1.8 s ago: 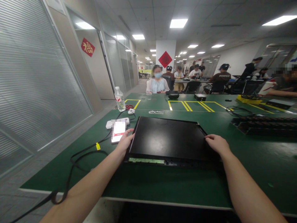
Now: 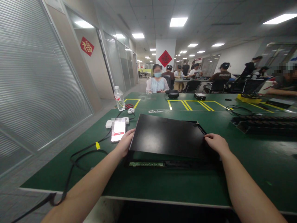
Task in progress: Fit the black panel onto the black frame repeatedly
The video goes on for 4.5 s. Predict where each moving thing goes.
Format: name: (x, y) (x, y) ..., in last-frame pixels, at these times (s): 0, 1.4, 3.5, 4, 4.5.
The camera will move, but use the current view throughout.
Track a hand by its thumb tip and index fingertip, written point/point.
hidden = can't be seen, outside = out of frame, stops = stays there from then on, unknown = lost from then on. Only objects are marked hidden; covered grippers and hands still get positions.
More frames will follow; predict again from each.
black flat panel: (169, 135) (168, 136) (177, 128) (193, 124) (222, 124)
left hand: (139, 132)/(139, 129) (137, 131)/(140, 128) (130, 127)/(132, 124) (139, 131)/(140, 129) (146, 146)/(148, 136)
right hand: (206, 138)/(203, 138) (205, 138)/(203, 137) (220, 126)/(211, 127) (231, 129)/(230, 128) (242, 131)/(241, 129)

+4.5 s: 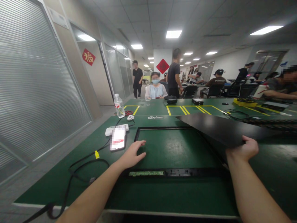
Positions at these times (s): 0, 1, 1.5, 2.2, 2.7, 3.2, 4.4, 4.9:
black flat panel: (220, 129) (223, 131) (220, 130) (221, 130) (221, 130) (199, 126) (163, 137) (162, 137)
left hand: (146, 154)/(147, 143) (145, 154)/(148, 148) (145, 154)/(148, 149) (145, 154)/(148, 149) (145, 152)/(147, 148) (141, 142)/(141, 136) (124, 134)/(125, 129) (126, 134)/(129, 129)
right hand: (240, 136)/(239, 133) (233, 140)/(241, 141) (227, 140)/(236, 141) (225, 140)/(236, 140) (226, 139)/(237, 138) (224, 133)/(225, 130) unknown

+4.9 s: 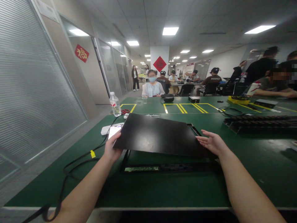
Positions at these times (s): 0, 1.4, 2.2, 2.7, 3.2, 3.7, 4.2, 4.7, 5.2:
black flat panel: (159, 134) (160, 138) (166, 140) (166, 141) stops
left hand: (122, 133)/(125, 128) (125, 142)/(125, 133) (131, 145)/(131, 137) (132, 146)/(132, 138) (134, 140)/(136, 133) stops

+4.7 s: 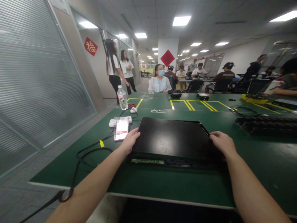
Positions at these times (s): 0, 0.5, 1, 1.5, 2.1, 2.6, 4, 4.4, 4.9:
left hand: (143, 133)/(144, 128) (142, 133)/(143, 127) (142, 131)/(143, 126) (140, 138)/(143, 136) (143, 138)/(141, 135) (143, 138)/(141, 134) (134, 138)/(134, 140) (138, 131)/(133, 132) (139, 131)/(133, 133)

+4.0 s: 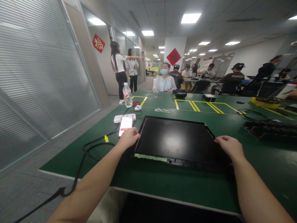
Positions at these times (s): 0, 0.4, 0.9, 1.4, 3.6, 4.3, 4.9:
black flat panel: (177, 139) (177, 135) (177, 135) (177, 135) (176, 136) (173, 134) (174, 131)
left hand: (138, 135)/(137, 137) (142, 128)/(137, 129) (143, 129)/(137, 130) (143, 128)/(139, 131) unknown

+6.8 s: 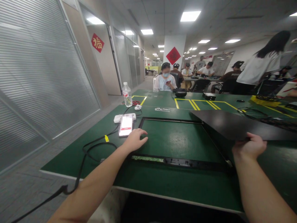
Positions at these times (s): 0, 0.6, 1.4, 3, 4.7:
black flat panel: (234, 125) (235, 126) hidden (229, 129) (201, 126)
left hand: (148, 138)/(149, 137) (147, 139)/(148, 138) (147, 139)/(148, 138) (148, 140)/(149, 138) (141, 125)/(142, 124)

